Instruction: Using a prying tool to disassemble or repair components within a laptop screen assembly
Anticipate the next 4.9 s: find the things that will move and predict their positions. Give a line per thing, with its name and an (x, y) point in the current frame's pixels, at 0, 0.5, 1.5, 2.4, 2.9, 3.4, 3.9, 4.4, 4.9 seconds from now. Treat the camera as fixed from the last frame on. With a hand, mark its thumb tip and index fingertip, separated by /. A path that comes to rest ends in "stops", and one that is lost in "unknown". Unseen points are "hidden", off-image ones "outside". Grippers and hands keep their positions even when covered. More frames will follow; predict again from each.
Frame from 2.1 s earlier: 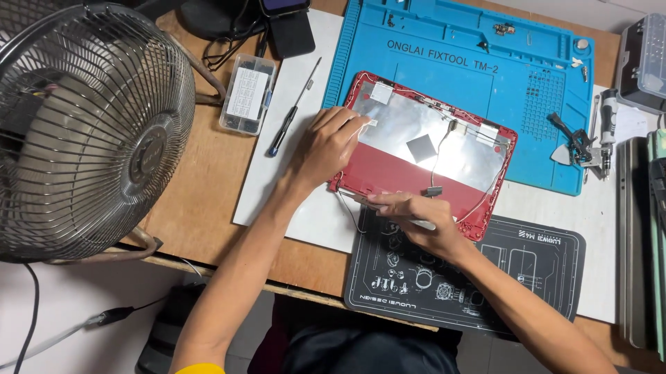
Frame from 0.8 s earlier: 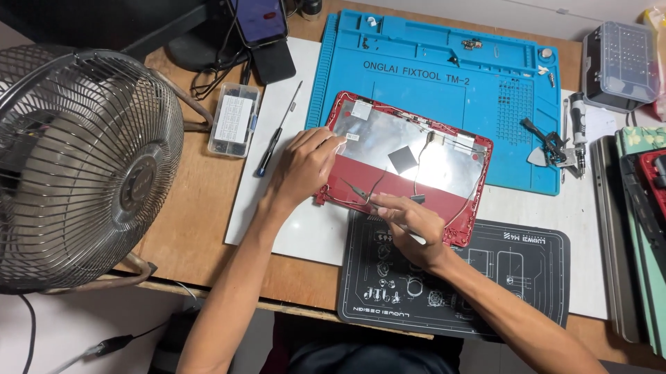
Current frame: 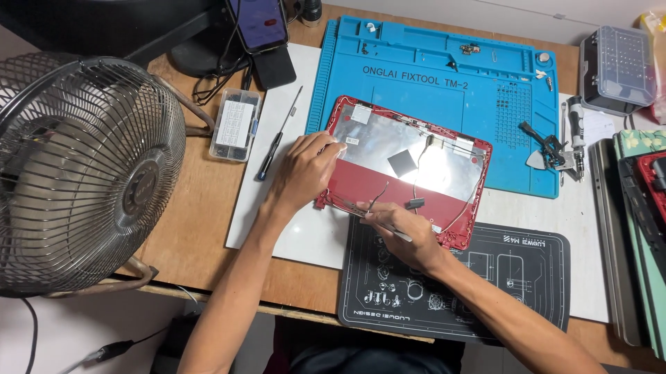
left hand: (335, 153)/(342, 150) (335, 153)/(342, 149) (333, 151)/(340, 149) (327, 146)/(338, 143) (321, 141)/(333, 138) stops
right hand: (369, 217)/(366, 219) (365, 215)/(366, 212) (367, 216)/(369, 215) (369, 216)/(365, 220) (370, 219)/(365, 223) (370, 222)/(361, 225) (380, 225)/(363, 227) (383, 225)/(364, 226) (384, 216)/(367, 219)

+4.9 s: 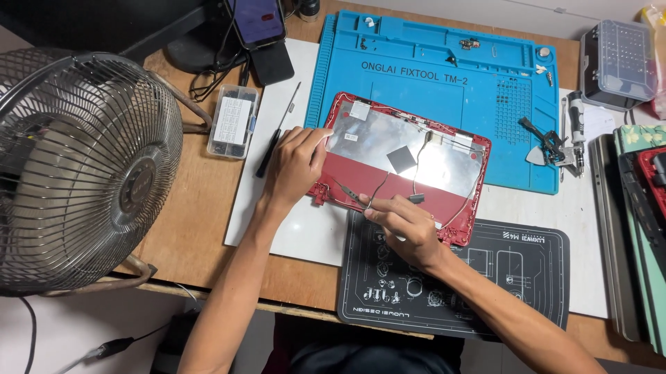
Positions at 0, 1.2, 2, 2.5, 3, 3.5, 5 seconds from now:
red laptop screen back cover: (402, 168) (401, 171) (413, 165) (428, 157) stops
metal tweezers: (369, 210) (483, 144) (501, 152) (493, 136) (460, 154) stops
left hand: (322, 139)/(333, 136) (318, 140)/(325, 134) (345, 153)/(351, 143) (360, 169)/(367, 144) (351, 163)/(359, 147) (348, 159)/(357, 153) (336, 157)/(354, 157)
right hand: (383, 212)/(366, 215) (475, 156)/(490, 152) (490, 150)/(508, 175) (498, 145)/(500, 136) (461, 159)/(457, 147) (459, 159)/(456, 148) (456, 158)/(455, 145)

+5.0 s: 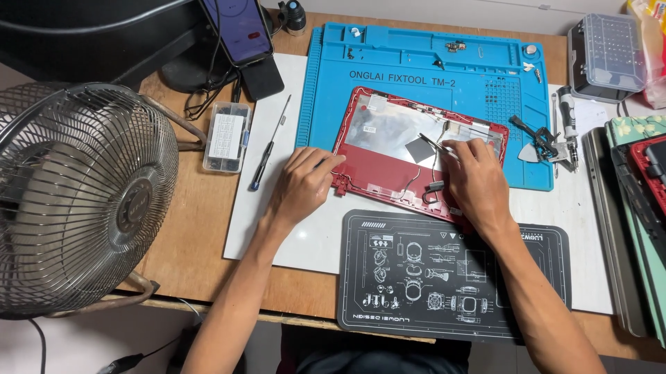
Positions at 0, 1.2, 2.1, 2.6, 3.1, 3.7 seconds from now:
left hand: (327, 164)/(345, 163) (325, 164)/(338, 173) (323, 170)/(339, 180) (328, 170)/(339, 182) stops
right hand: (448, 159)/(446, 146) (374, 193)/(374, 181) (358, 174)/(361, 177) (359, 173)/(360, 174) (356, 170)/(357, 171) (355, 174)/(355, 172)

